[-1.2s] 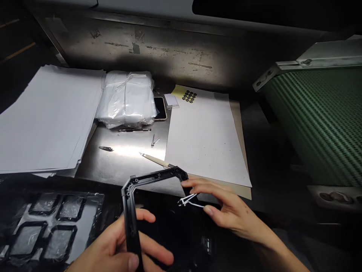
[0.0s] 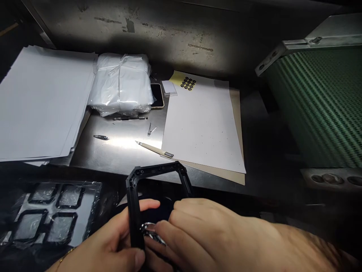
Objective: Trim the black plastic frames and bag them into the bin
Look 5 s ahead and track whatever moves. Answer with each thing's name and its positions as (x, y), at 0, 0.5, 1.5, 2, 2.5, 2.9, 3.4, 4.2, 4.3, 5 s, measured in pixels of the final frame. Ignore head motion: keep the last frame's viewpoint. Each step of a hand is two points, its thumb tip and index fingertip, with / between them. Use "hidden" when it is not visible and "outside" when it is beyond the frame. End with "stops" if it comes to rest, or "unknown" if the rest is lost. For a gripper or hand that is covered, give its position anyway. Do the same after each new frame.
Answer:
black plastic frame: (161, 215) (164, 215) (167, 218) (167, 219) (168, 222) (169, 221) (170, 220) (171, 218) stops
metal nail clipper: (154, 233) (163, 231) (162, 235) (164, 240) (169, 229) (163, 243) (161, 241) (163, 239) (162, 239) (158, 234)
left hand: (147, 249)/(162, 203) (150, 255)/(162, 204) (154, 251)/(168, 204) (155, 257)/(169, 206) (150, 264)/(165, 209) outside/(167, 209) unknown
right hand: (162, 254)/(160, 257) (170, 243)/(169, 228) (169, 253)/(167, 238) (175, 261)/(171, 249) (187, 244)/(172, 227) (168, 264)/(166, 251) (180, 259)/(169, 243) (165, 258)/(168, 243) (166, 258)/(166, 240) (166, 258)/(182, 262)

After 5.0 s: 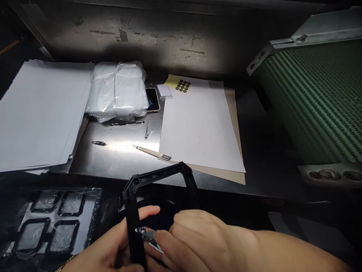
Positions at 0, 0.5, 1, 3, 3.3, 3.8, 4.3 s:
black plastic frame: (163, 218) (153, 208) (147, 208) (153, 224) stops
metal nail clipper: (149, 238) (210, 161) (171, 152) (146, 245) (147, 243) (149, 237) (146, 243)
left hand: (144, 268)/(159, 210) (136, 236)/(141, 217) (198, 268)/outside outside/(153, 208) outside/(146, 210) (134, 270)/(149, 207) (137, 271)/(150, 210)
right hand: (157, 262)/(172, 265) (226, 168)/(211, 159) (180, 155)/(173, 147) (158, 261)/(168, 263) outside/(163, 258) (160, 259)/(159, 244) (153, 269)/(157, 256)

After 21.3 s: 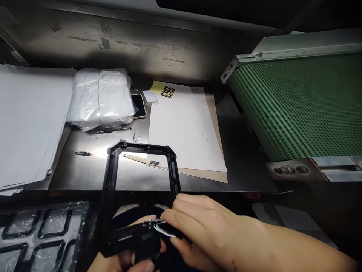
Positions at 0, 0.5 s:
metal nail clipper: (162, 227) (190, 165)
right hand: (176, 236)/(169, 229) (197, 166)/(186, 162)

